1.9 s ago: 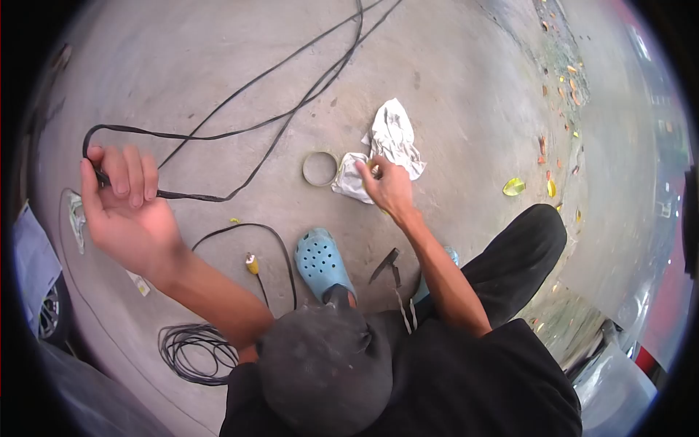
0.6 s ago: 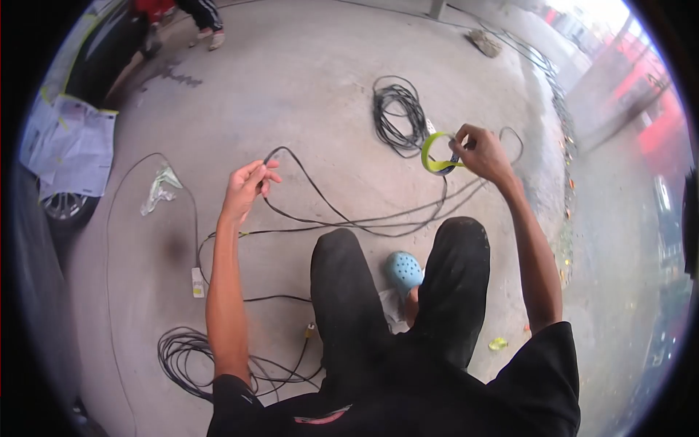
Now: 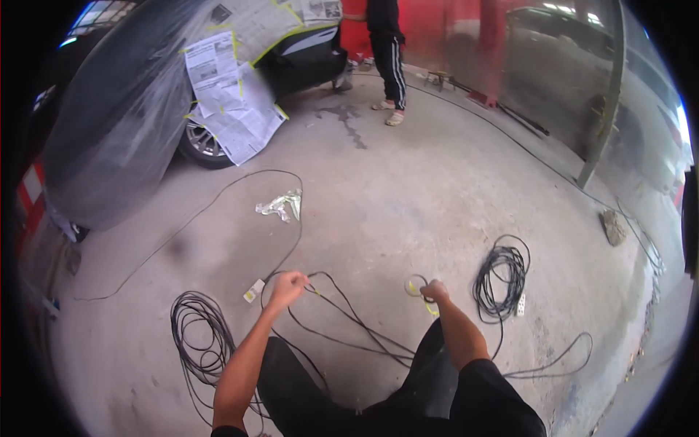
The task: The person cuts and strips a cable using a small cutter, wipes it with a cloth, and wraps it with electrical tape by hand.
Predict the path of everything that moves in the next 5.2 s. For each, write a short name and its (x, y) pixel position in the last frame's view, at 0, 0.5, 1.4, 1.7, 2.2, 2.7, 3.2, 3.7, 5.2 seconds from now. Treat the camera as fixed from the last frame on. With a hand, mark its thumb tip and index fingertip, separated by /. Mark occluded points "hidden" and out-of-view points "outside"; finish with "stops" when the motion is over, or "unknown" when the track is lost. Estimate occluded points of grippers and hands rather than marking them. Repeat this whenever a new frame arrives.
long black electrical cable: (307, 282) (335, 299) (364, 286) (362, 306) (341, 277) (341, 267) (345, 291) (367, 266) (370, 277)
large yellow-green tape roll: (416, 285) (405, 290) (388, 296) stops
left hand: (303, 278)/(306, 282) (328, 304)/(333, 307) (355, 289)/(355, 294) (360, 307)/(358, 311) (325, 270)/(327, 279) (318, 247)/(327, 259) (330, 281)/(331, 282) (334, 301)/(345, 304) (348, 240)/(349, 237)
right hand: (422, 290)/(430, 287) (407, 289)/(415, 289) (392, 268)/(392, 265) (366, 310)/(364, 305) (355, 285)/(354, 282) (357, 273)/(347, 286) (359, 294)/(354, 308) (396, 269)/(385, 286) (375, 302)/(377, 305)

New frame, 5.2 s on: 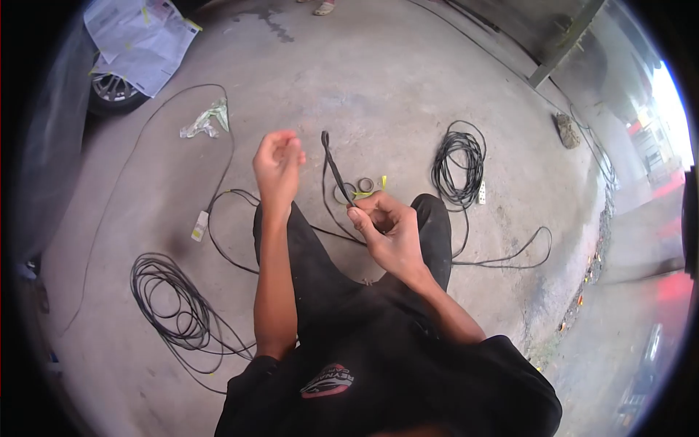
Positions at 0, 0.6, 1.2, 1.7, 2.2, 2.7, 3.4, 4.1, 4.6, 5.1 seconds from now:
long black electrical cable: (339, 181) (336, 181) (307, 177) (292, 212) (277, 228) (291, 208) (303, 182) (309, 194) stops
left hand: (298, 138)/(297, 134) (320, 214)/(324, 208) (292, 200)/(289, 199) (280, 209)/(289, 212) (266, 226)/(276, 226) (286, 210)/(292, 206) (304, 185)/(307, 185) (318, 196)/(321, 191) (299, 190)/(300, 180) (302, 194)/(300, 185)
right hand: (352, 213)/(354, 216) (345, 205)/(344, 188) (321, 186)/(324, 185) (305, 219)/(308, 215) (290, 234)/(291, 228) (302, 213)/(302, 221) (309, 185)/(311, 192) (319, 193)/(322, 199) (318, 190)/(318, 200) (313, 197)/(311, 202)

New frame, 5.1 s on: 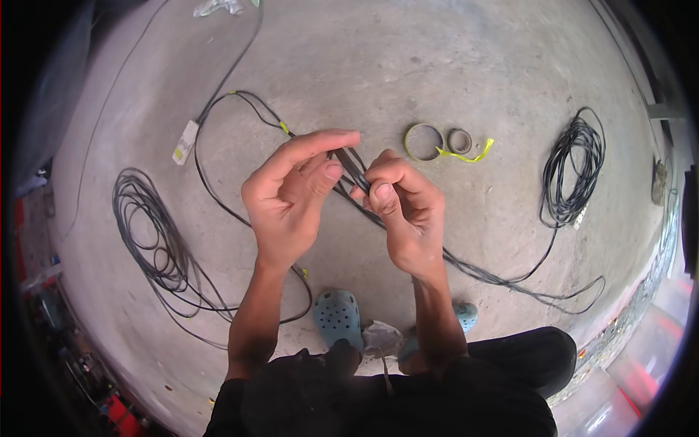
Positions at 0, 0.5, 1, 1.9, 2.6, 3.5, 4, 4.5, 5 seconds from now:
long black electrical cable: (355, 173) (361, 180) (374, 201) (374, 197) (395, 199) (370, 247) (328, 235) (328, 225) (319, 233)
left hand: (340, 166)/(340, 136) (358, 197)/(350, 153) (366, 217)/(369, 191) (373, 213)/(378, 206) (380, 215)/(376, 189) (359, 263)/(362, 245) (307, 257)/(336, 239) (319, 247)/(319, 223) (311, 247)/(302, 215)
right hand: (370, 186)/(360, 193) (374, 197)/(373, 149) (368, 215)/(361, 179) (379, 202)/(373, 181) (395, 211)/(403, 188) (364, 265)/(381, 225) (341, 260)/(362, 210) (332, 255)/(336, 221) (325, 251)/(326, 225)

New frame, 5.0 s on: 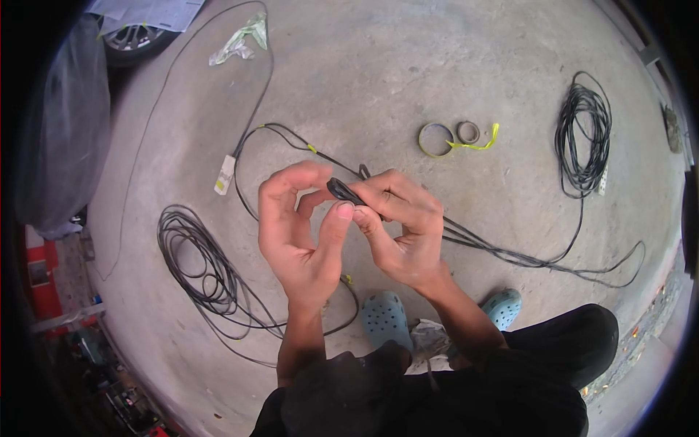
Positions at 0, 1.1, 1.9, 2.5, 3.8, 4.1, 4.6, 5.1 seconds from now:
long black electrical cable: (342, 191) (343, 206) (348, 208) (361, 224) (371, 222) (371, 223) (372, 230) (375, 235)
left hand: (335, 199)/(326, 176) (346, 215)/(348, 184) (302, 224)/(317, 212) (333, 239)/(324, 235) (370, 242)/(366, 241) (364, 239)/(363, 234) (355, 237)/(370, 234) (345, 234)/(382, 236)
right hand: (350, 211)/(347, 187) (340, 227)/(339, 203) (369, 209)/(365, 197) (381, 212)/(380, 200) (383, 208)/(383, 210) (379, 212)/(381, 219) (380, 216)/(372, 230) (378, 214)/(374, 235)

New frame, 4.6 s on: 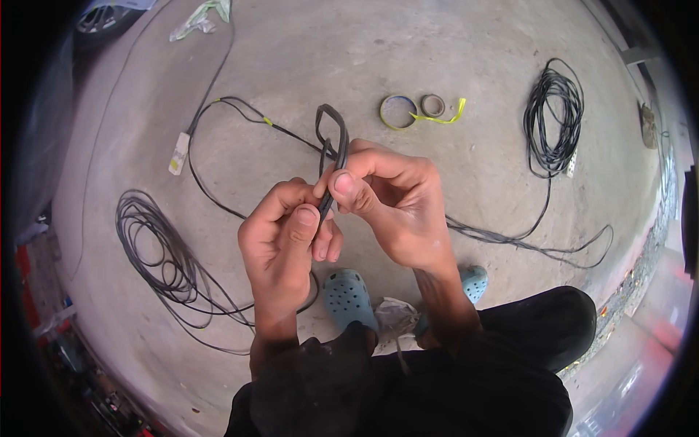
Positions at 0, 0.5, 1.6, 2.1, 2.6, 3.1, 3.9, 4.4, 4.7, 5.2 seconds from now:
long black electrical cable: (328, 201) (330, 207) (338, 208) (317, 201) (341, 171) (400, 154) (376, 114) stops
left hand: (307, 205)/(324, 202) (295, 202)/(338, 205) (317, 213)/(337, 226) (306, 209)/(313, 220) (341, 173)/(338, 162) (388, 167)/(391, 156) (312, 310)/(316, 312) outside unknown
right hand: (335, 180)/(326, 197) (333, 178)/(329, 203) (334, 168)/(348, 212) (312, 164)/(322, 205) (347, 139)/(340, 155) (438, 105)/(427, 108) (436, 163)/(415, 167) unknown

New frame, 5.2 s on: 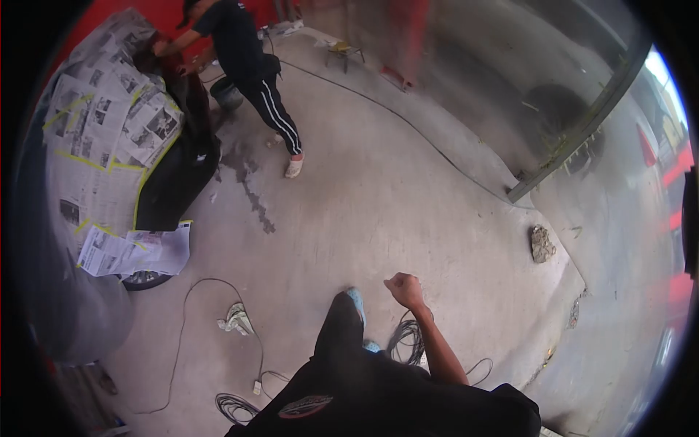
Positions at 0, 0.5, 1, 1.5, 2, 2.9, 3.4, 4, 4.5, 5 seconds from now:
left hand: (312, 365)/(312, 367) (305, 206)/(304, 210) (323, 136)/(319, 140) (305, 83)/(304, 87) (288, 59)/(288, 62) (243, 36)/(245, 37) (240, 37)/(241, 39) (219, 49)/(220, 50) (224, 57)/(224, 58) (221, 51)/(220, 54)
right hand: (387, 282)/(391, 285) (414, 230)/(416, 233) (405, 116)/(403, 118) (355, 51)/(353, 54) (343, 48)/(342, 51) (285, 25)/(286, 28) (262, 12)/(262, 14) (248, 13)/(249, 14) (242, 14)/(245, 14) (249, 16)/(251, 17)

